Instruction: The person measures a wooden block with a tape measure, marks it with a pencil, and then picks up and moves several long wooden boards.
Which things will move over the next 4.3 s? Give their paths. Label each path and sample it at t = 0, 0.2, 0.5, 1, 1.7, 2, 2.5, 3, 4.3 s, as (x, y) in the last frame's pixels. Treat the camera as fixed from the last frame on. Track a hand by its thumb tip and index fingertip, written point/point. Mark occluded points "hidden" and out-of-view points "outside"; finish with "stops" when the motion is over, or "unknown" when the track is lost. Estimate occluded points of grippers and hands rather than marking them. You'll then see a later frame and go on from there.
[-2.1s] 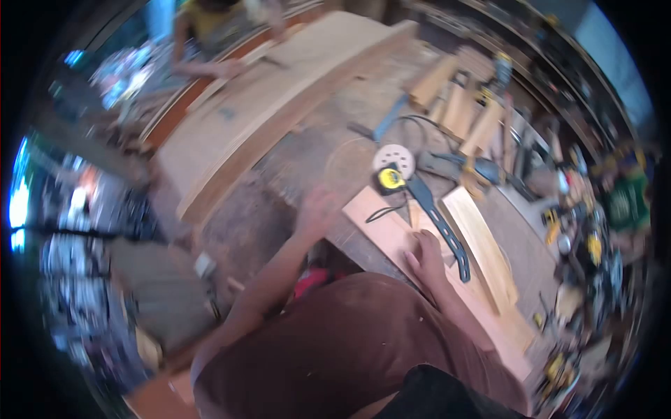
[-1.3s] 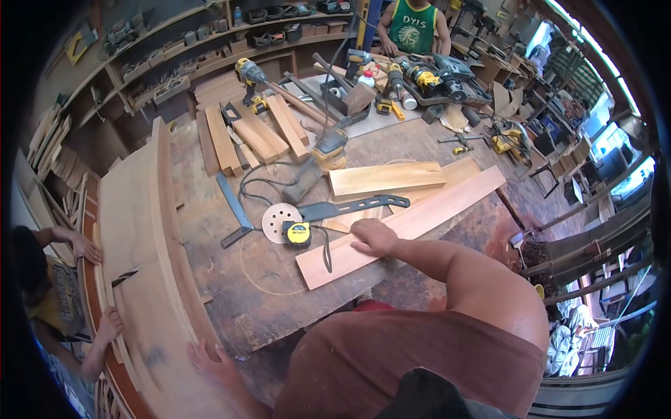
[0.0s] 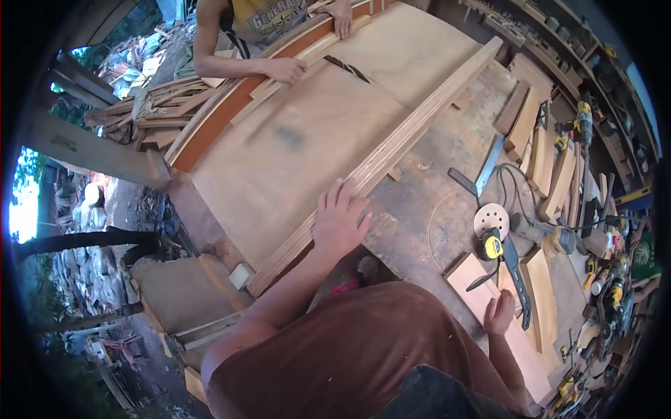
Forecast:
left hand: (368, 214)/(364, 198) (368, 214)/(365, 198) (367, 214)/(366, 199) (369, 214)/(366, 199) (456, 214)/(459, 205) (440, 235)/(442, 224) (414, 242)/(415, 226) (413, 240)/(413, 226) (296, 177)/(297, 165)
right hand: (494, 297)/(504, 289) (495, 297)/(504, 288) (495, 298)/(504, 288) (495, 298)/(504, 289) (500, 304)/(507, 299) (499, 306)/(507, 298) (500, 307)/(507, 297) (498, 305)/(506, 296) (471, 274)/(484, 264)

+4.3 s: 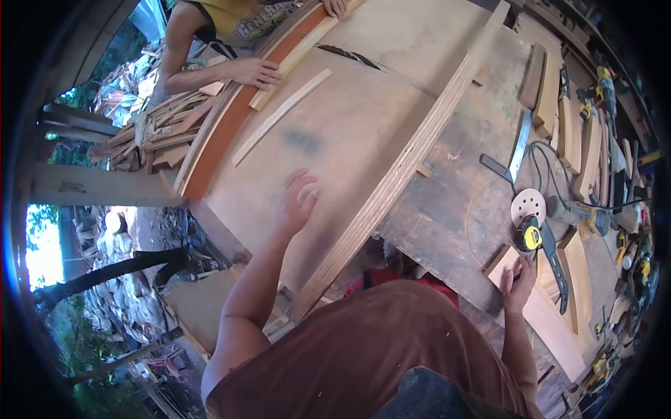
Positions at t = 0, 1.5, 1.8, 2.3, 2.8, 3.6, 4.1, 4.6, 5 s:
left hand: (316, 191)/(315, 178) (375, 161)/(385, 142) (379, 173)/(385, 152) (383, 188)/(391, 164) (382, 185)/(394, 167) stops

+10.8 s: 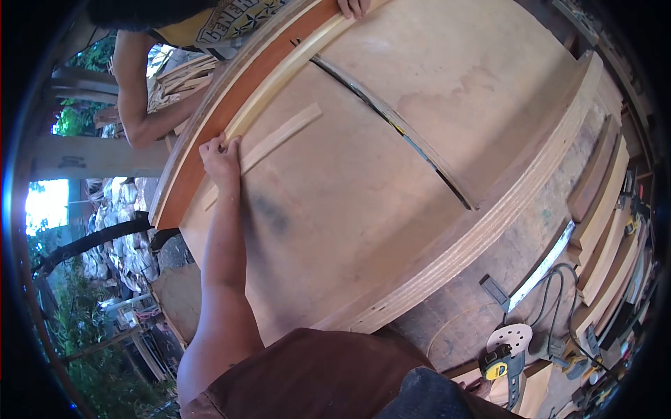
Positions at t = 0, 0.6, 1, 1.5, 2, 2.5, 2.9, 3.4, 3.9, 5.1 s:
thin light wood strip: (262, 150) (262, 150) (262, 150) (262, 150) (262, 150) (262, 150) (262, 150) (262, 150) (260, 175) (377, 378)
long yellowish wooden stick: (290, 65) (292, 64) (282, 59) (291, 57) (296, 56) (295, 54) (265, 55) (188, 131) (187, 225) (187, 225)
left hand: (237, 136)/(223, 133) (236, 136)/(223, 133) (236, 136)/(222, 134) (236, 137)/(221, 135) (236, 137)/(221, 134) (236, 137)/(221, 135) (235, 137)/(221, 135) (233, 139)/(223, 139) (247, 197)/(237, 184) (352, 404)/(354, 397)
right hand: (466, 378)/(486, 372) (467, 377)/(485, 373) (567, 302)/(567, 305) outside (386, 2)/outside (386, 3)/outside (412, 44)/(422, 26) (469, 397)/(500, 385) (453, 412)/(482, 404) (454, 416)/(471, 414)

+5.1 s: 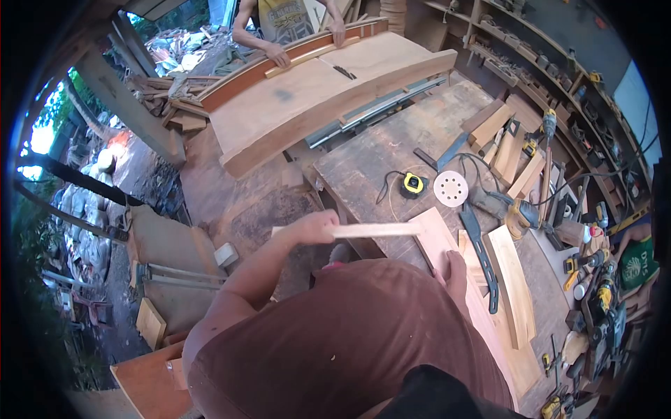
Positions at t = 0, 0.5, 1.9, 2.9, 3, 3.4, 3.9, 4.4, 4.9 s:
thin light wood strip: (351, 230) (348, 240) (345, 249) (347, 249) (351, 248) (376, 250) (393, 272) (398, 280) (376, 276)
left hand: (331, 236)/(334, 224) (331, 242)/(336, 232) (330, 251)/(333, 243) (333, 249)/(335, 241) (335, 248)/(338, 240) (348, 255)/(353, 242) (360, 280)/(367, 264) (364, 288)/(373, 273) (352, 279)/(358, 269)

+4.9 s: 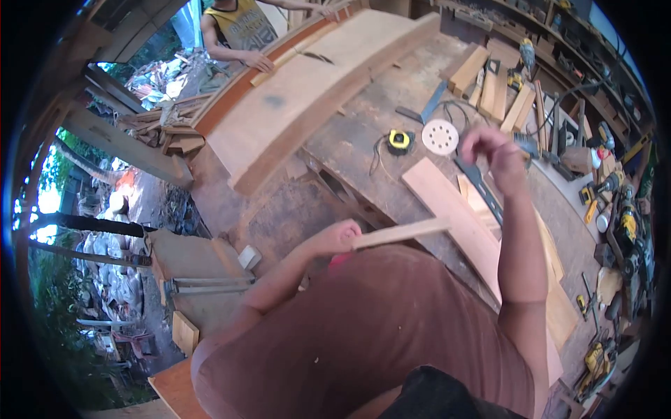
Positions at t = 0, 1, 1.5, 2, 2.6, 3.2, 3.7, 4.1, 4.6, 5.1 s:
thin light wood strip: (380, 237) (367, 120) (373, 124) stops
yellow and black tape measure: (398, 140) (398, 140) (402, 144) (376, 162) (371, 170) (351, 179) (291, 199) (283, 191) (309, 180) (244, 137)
left hand: (353, 243)/(358, 232) (359, 136)/(352, 129) (403, 153)/(409, 130) (375, 172)/(383, 147) (374, 181)/(371, 154) (348, 188)/(356, 171) (289, 181)/(298, 190) (279, 173)/(289, 181) (299, 169)/(313, 173) (298, 167)/(314, 168)
right hand: (504, 134)/(466, 153) (427, 203)/(434, 183) (425, 204)/(435, 185) (423, 201)/(435, 181) (555, 109)/(555, 105) (405, 185)/(418, 162) (412, 144)/(436, 132) (477, 17)/(480, 12) (298, 175)/(314, 164) (237, 135)/(252, 99)

